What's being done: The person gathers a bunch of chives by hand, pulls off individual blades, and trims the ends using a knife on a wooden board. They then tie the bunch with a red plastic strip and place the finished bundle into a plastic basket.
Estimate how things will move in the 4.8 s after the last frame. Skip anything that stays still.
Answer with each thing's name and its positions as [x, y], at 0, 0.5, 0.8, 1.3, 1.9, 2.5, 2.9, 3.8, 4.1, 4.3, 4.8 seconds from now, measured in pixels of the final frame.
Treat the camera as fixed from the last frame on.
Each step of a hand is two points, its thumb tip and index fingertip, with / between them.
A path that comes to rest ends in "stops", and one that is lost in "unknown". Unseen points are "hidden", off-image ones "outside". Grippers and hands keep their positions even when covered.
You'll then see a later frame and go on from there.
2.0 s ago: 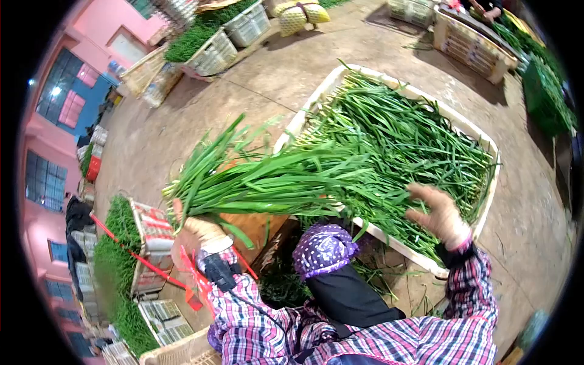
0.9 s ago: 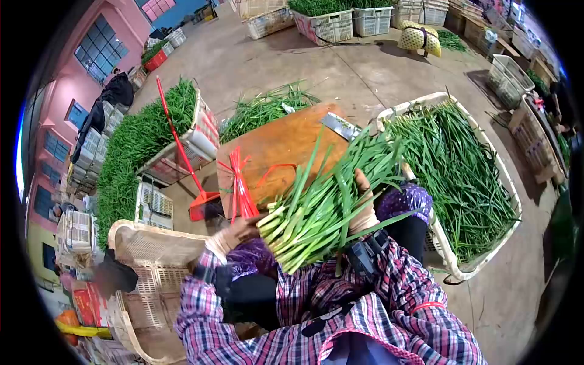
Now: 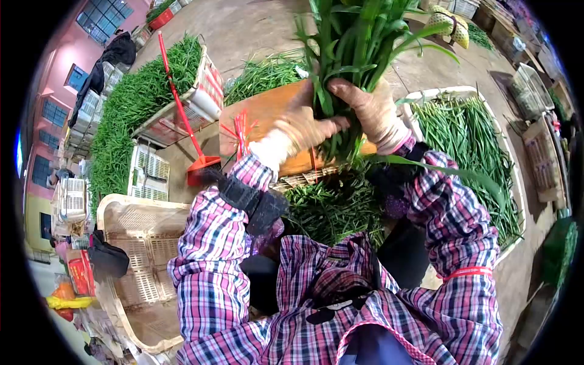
bunch of green chives: [347, 78] [335, 73] [345, 68] [298, 111] [219, 201] [186, 206] [184, 196] [198, 192] [196, 195] [189, 192] [200, 196]
left hand: [348, 122]/[327, 75] [336, 97]/[340, 88] [337, 100]/[336, 89] [320, 136]/[327, 124] [198, 168]/[211, 162] [129, 182]/[140, 178] [139, 171]/[147, 168] [142, 176]/[151, 171] [143, 183]/[153, 176] [140, 190]/[151, 183] [144, 195]/[153, 189]
right hand: [333, 82]/[333, 69] [334, 97]/[339, 75] [338, 92]/[340, 77] [307, 151]/[291, 128] [311, 225]/[297, 189] [357, 196]/[362, 191] [304, 216]/[290, 197] [285, 234]/[264, 215] [297, 228]/[294, 224] [341, 225]/[335, 215] [267, 211]/[264, 216]

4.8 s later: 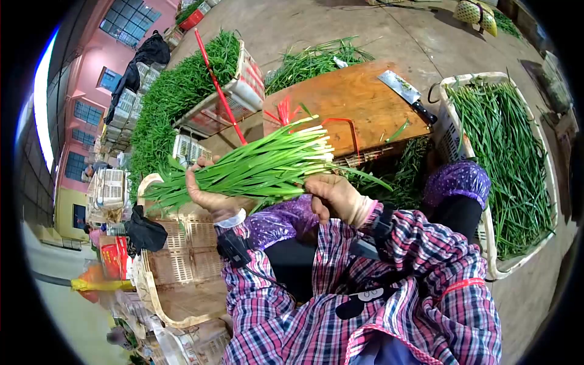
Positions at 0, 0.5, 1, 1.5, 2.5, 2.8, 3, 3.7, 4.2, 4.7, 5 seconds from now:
bunch of green chives: [245, 171] [243, 174] [240, 188] [240, 204] [244, 215] [254, 209] [244, 207] [250, 217] [275, 168] [276, 159] [273, 160]
left hand: [190, 169]/[199, 163] [183, 177]/[195, 177] [172, 186]/[180, 184] [161, 188]/[170, 188] [149, 195]/[163, 194] [154, 191]/[169, 189] [151, 191]/[165, 190] [147, 200]/[160, 196] [201, 155]/[210, 149] [209, 166]/[222, 157] [209, 169]/[223, 157]
right hand: [310, 183]/[307, 190] [355, 201]/[355, 164] [382, 200]/[376, 180] [375, 197]/[374, 190] [336, 188]/[324, 170] [320, 181]/[317, 178] [370, 192]/[366, 184] [336, 167]/[335, 168] [345, 176]/[335, 160] [384, 186]/[380, 154] [366, 155]/[364, 157]

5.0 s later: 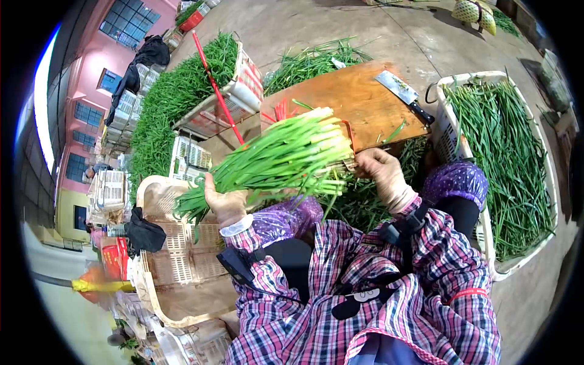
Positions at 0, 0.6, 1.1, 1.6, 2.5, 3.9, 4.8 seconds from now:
bunch of green chives: [269, 162] [269, 162] [251, 145] [256, 139] [260, 129] [255, 159] [253, 158]
left hand: [205, 171]/[220, 160] [202, 176]/[220, 162] [182, 162]/[199, 150] [177, 151]/[193, 140] [176, 152]/[195, 141] [195, 180]/[202, 167] [194, 178]/[204, 164]
right hand: [360, 157]/[359, 159] [330, 165]/[328, 176] [369, 200]/[365, 173] [337, 178]/[336, 182] [374, 195]/[372, 180] [312, 167]/[309, 167] [337, 201]/[326, 210]

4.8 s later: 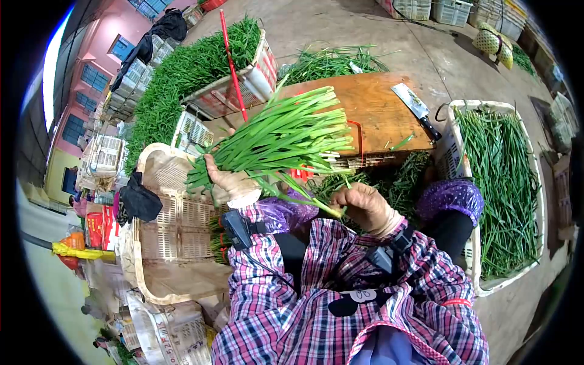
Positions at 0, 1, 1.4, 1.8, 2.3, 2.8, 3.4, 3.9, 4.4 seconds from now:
bunch of green chives: [272, 141] [254, 155] [255, 155] [253, 159] [263, 159] [270, 159] [261, 156] [262, 163] [265, 163]
left hand: [208, 150]/[221, 138] [192, 154]/[206, 145] [195, 150]/[208, 143] [193, 152]/[207, 145] [201, 155]/[214, 148] [207, 148]/[223, 138] [195, 147]/[208, 139] [196, 148]/[208, 145] [203, 147]/[218, 142]
right hand: [354, 193]/[341, 201] [353, 218]/[356, 219] [337, 179]/[338, 172] [329, 185]/[334, 180] [322, 174]/[324, 162] [329, 205]/[325, 193] [360, 203]/[354, 166] [341, 179]/[314, 167] [331, 172]/[323, 166]

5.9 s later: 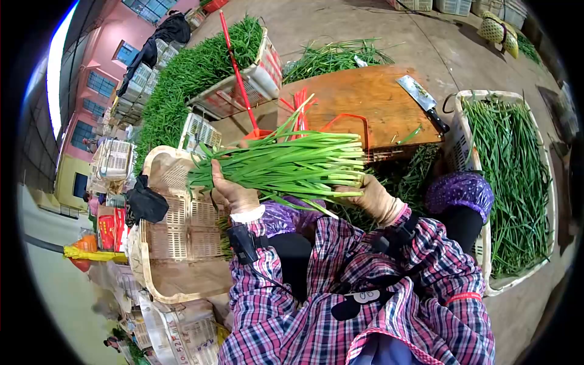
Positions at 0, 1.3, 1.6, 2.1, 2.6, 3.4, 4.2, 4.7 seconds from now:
bunch of green chives: [278, 164] [262, 164] [268, 166] [267, 173] [276, 170] [281, 171] [263, 175] [254, 175]
left hand: [213, 158]/[226, 147] [200, 150]/[215, 144] [207, 149]/[219, 144] [206, 147]/[218, 144] [214, 147]/[225, 144] [212, 148]/[224, 144] [200, 149]/[215, 143] [200, 143]/[222, 136]
right hand: [337, 191]/[331, 179] [388, 203]/[378, 192] [351, 198]/[344, 182] [338, 177]/[343, 162] [343, 165]/[338, 160] [341, 178]/[330, 165] [367, 183]/[366, 155] [345, 173]/[333, 174]

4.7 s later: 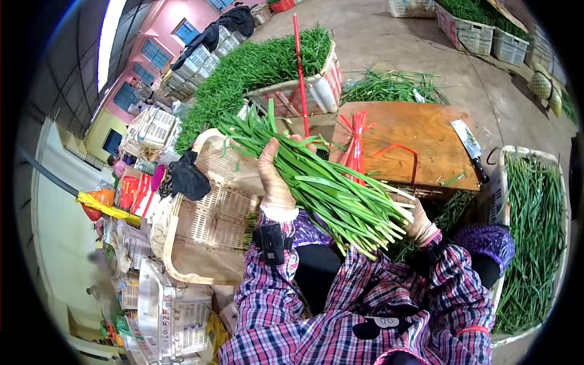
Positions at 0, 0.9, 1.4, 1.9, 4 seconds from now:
bunch of green chives: [315, 182] [349, 177] [333, 165] [311, 197] [444, 147]
left hand: [270, 137]/[292, 137] [333, 153]/[343, 164] [346, 177]/[368, 135] [307, 184]/[321, 190] [440, 171]/[428, 135]
right hand: [393, 201]/[382, 199] [390, 182]/[388, 137] [386, 198]/[384, 192] [396, 222]/[395, 208] [424, 164]/[424, 150]

